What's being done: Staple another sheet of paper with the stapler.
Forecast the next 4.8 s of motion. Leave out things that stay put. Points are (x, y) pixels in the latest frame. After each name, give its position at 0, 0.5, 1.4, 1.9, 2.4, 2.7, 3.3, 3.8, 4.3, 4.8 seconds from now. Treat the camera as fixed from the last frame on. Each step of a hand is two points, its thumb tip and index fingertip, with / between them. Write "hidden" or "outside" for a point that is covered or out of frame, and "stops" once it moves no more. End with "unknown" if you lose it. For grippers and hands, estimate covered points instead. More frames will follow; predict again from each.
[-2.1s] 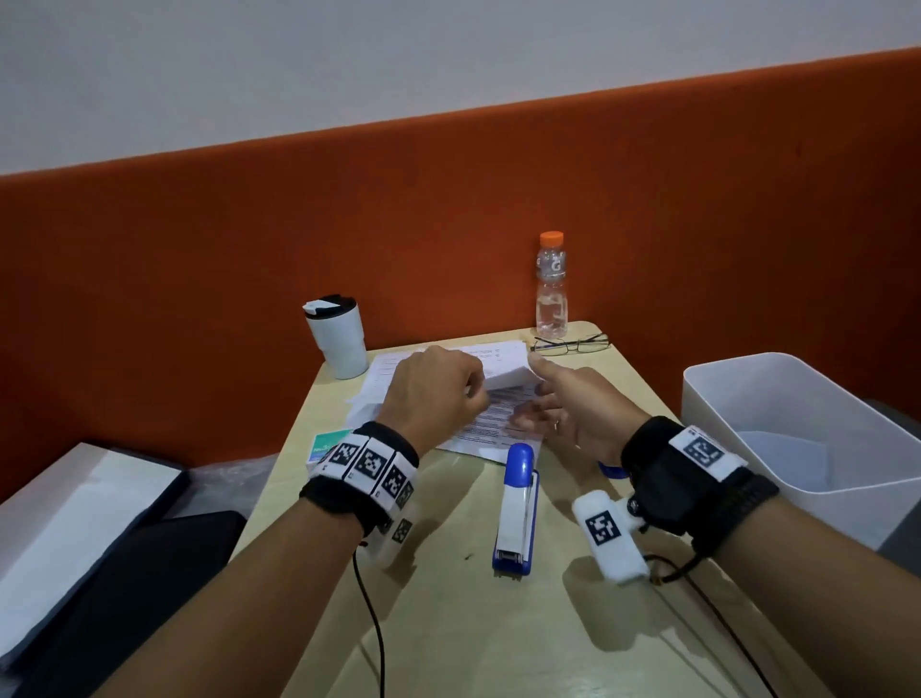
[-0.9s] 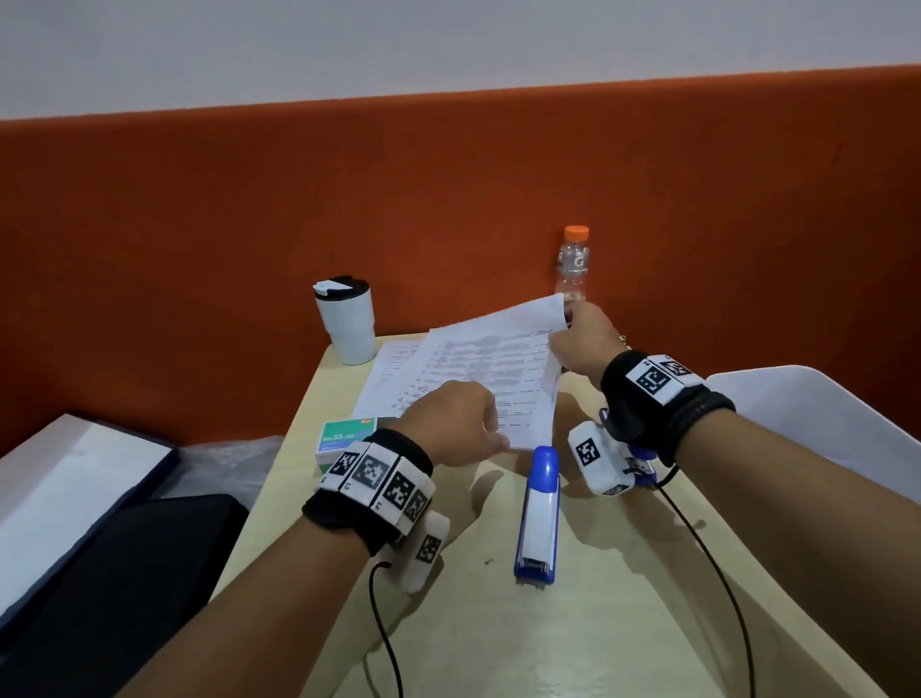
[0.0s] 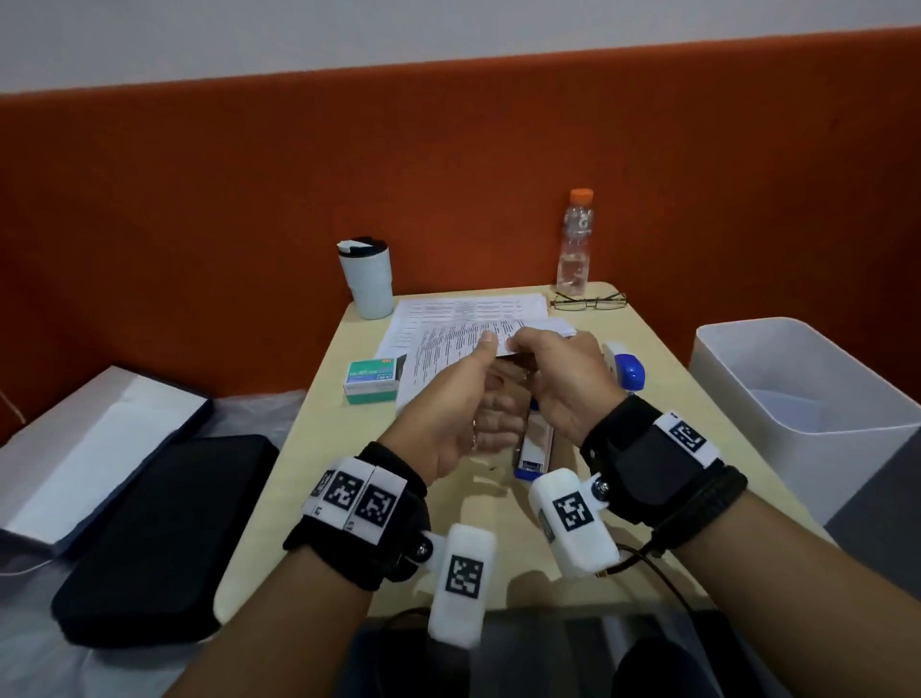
printed paper sheet: (460, 350) (478, 360) (470, 345) (472, 343) (474, 346) (472, 347) (477, 347) stops
blue and white stapler: (534, 446) (534, 446) (542, 429) (541, 410) (549, 393) (556, 395) (557, 401) stops
left hand: (494, 329)/(522, 381) (494, 378)/(487, 368) (507, 369)/(505, 355) (513, 374)/(503, 370) (513, 372)/(499, 350) (514, 372)/(501, 350) (517, 368)/(501, 345) (517, 366)/(498, 344) (518, 370)/(505, 350) (520, 372)/(511, 359)
right hand: (512, 353)/(521, 337) (523, 394)/(523, 393) (521, 411)/(550, 422) (517, 400)/(538, 394) (530, 359)/(521, 367) (539, 335)/(519, 381) (535, 338)/(520, 363) (533, 345)/(525, 358) stops

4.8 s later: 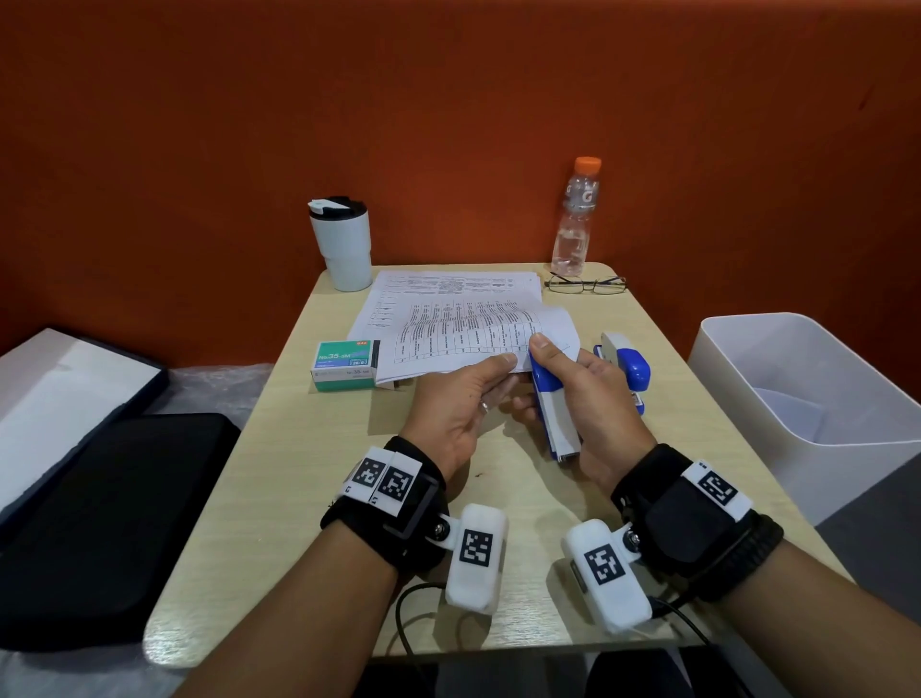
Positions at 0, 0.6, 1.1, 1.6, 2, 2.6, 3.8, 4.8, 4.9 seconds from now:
printed paper sheet: (469, 337) (467, 331) (465, 330) (460, 332) (462, 330) (449, 319) (513, 328) (518, 322) (523, 316)
blue and white stapler: (554, 403) (567, 396) (579, 414) (564, 434) (566, 446) (568, 458) stops
left hand: (515, 365)/(504, 349) (513, 359)/(495, 334) (507, 359)/(493, 330) (502, 362)/(489, 332) (506, 356)/(497, 331) (515, 307)/(515, 314) (523, 296)/(519, 288) (530, 286)/(530, 277) (535, 284)/(528, 272)
right hand: (535, 336)/(521, 349) (558, 323)/(522, 345) (522, 370)/(529, 380) (526, 397)/(551, 409) (520, 410)/(557, 399) (545, 316)/(545, 308) (587, 292)/(569, 302) (594, 293)/(590, 280) (596, 285)/(593, 277)

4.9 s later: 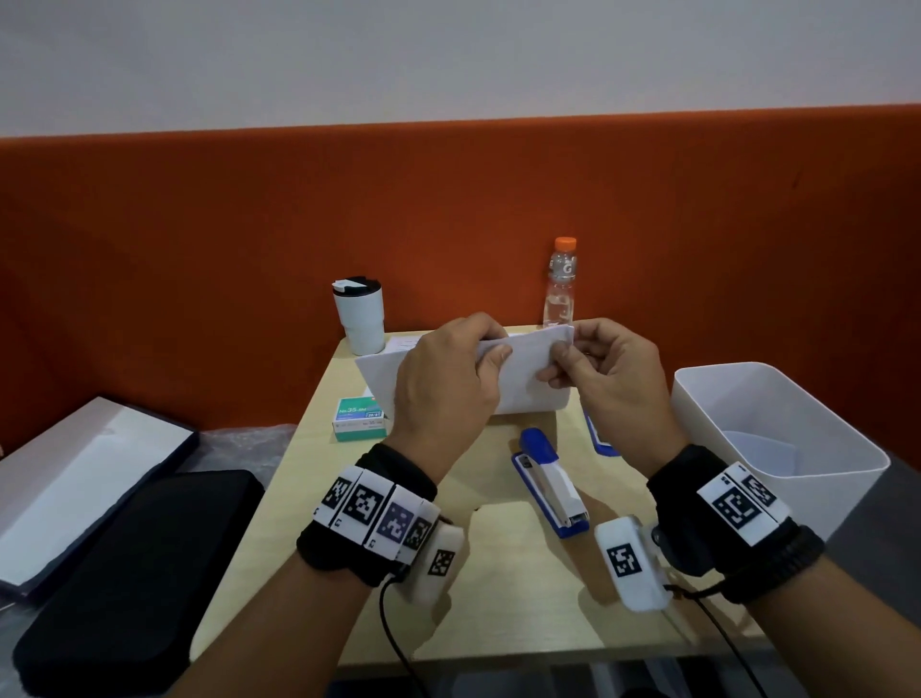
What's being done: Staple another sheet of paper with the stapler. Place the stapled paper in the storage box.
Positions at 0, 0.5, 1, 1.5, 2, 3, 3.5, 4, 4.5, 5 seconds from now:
printed paper sheet: (504, 371) (503, 363) (512, 347) (530, 308) (603, 359) (882, 348) (789, 419) (762, 456) hidden hidden
left hand: (510, 346)/(504, 337) (500, 340)/(493, 334) (507, 317)/(493, 303) (494, 268)/(491, 276) (596, 336)/(562, 334) (808, 377)/(781, 338) (748, 440)/(735, 436) (736, 456)/(720, 449) (675, 412)/(675, 400) (590, 478)/(533, 437)
right hand: (560, 345)/(557, 339) (554, 367)/(557, 352) (545, 380)/(586, 336) (560, 328)/(577, 305) (610, 330)/(610, 304) outside (803, 416)/(827, 395) (779, 442)/(786, 436) (700, 414)/(710, 423) (608, 448)/(614, 462)

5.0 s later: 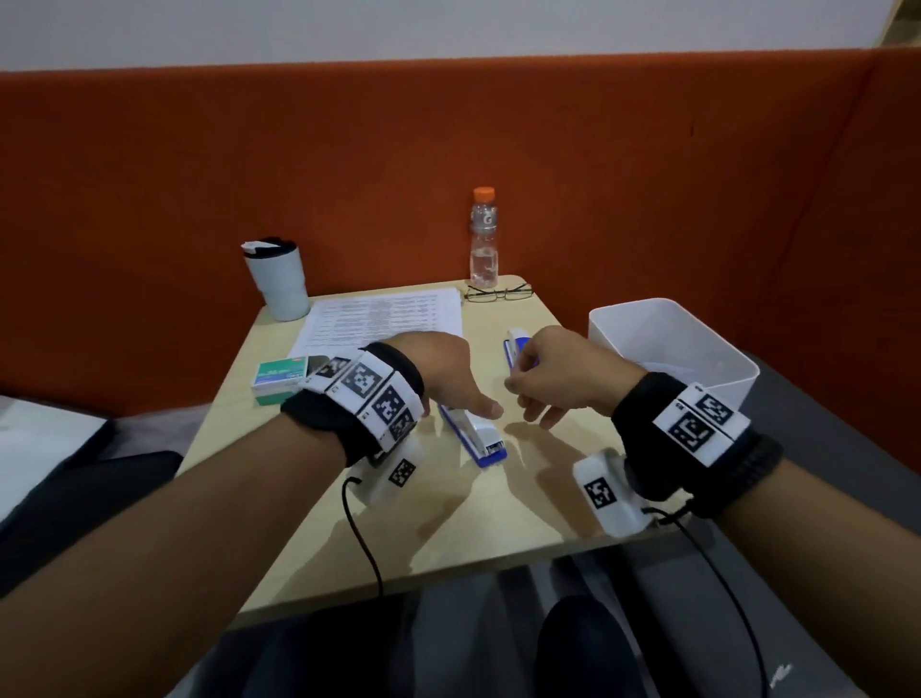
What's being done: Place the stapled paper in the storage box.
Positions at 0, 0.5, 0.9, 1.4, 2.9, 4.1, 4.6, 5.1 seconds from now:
blue and white stapler: (473, 435) (480, 413) (468, 394) (481, 389) (500, 342) (483, 339) stops
green staple box: (283, 379) (283, 379) (283, 379) (283, 379) (283, 379) (298, 378) (263, 352) (274, 352)
left hand: (502, 407)/(452, 378) (457, 397)/(463, 380) (481, 386)/(454, 384) (494, 401)/(475, 361) (515, 349)/(489, 333) (276, 401)/(289, 363) (242, 376)/(251, 345) (246, 372)/(253, 343)
right hand: (520, 380)/(527, 393) (539, 366)/(552, 381) (524, 347)/(539, 374) (526, 340)/(522, 329) (527, 326)/(522, 322) (333, 391)/(323, 393) (281, 374)/(267, 352) (299, 370)/(313, 358)

